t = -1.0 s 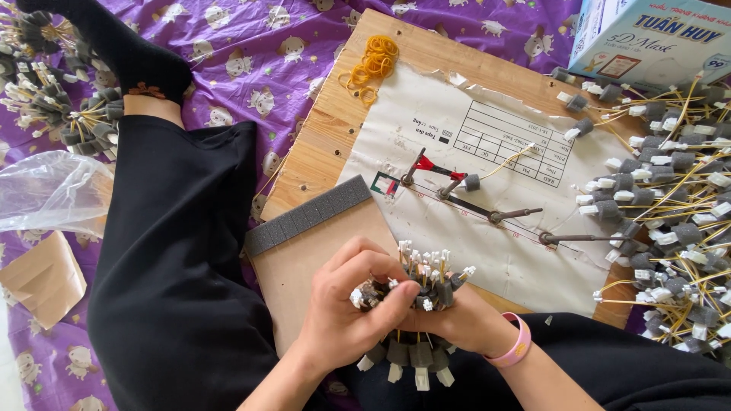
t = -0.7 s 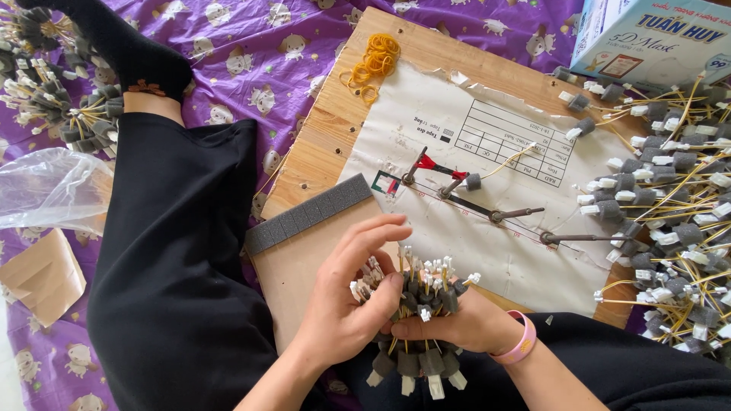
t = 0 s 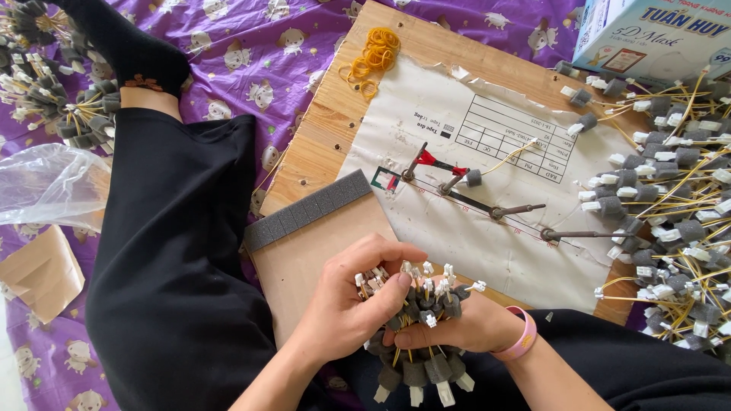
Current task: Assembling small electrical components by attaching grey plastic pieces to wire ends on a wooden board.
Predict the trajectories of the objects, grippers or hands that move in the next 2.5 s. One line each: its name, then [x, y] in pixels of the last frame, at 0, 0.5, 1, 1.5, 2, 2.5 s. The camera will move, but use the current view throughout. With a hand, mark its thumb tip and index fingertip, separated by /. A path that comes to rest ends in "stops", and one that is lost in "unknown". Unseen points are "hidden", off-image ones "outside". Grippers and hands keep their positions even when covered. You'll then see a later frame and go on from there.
left hand: [405, 273]/[425, 260] [399, 285]/[404, 284] [421, 290]/[405, 286] [415, 287]/[391, 279] [403, 287]/[424, 265] [403, 290]/[420, 271]
right hand: [392, 340]/[388, 329] [393, 330]/[388, 309] [395, 316]/[388, 291] [391, 319]/[404, 297] [391, 323]/[391, 292] [390, 326]/[386, 290]

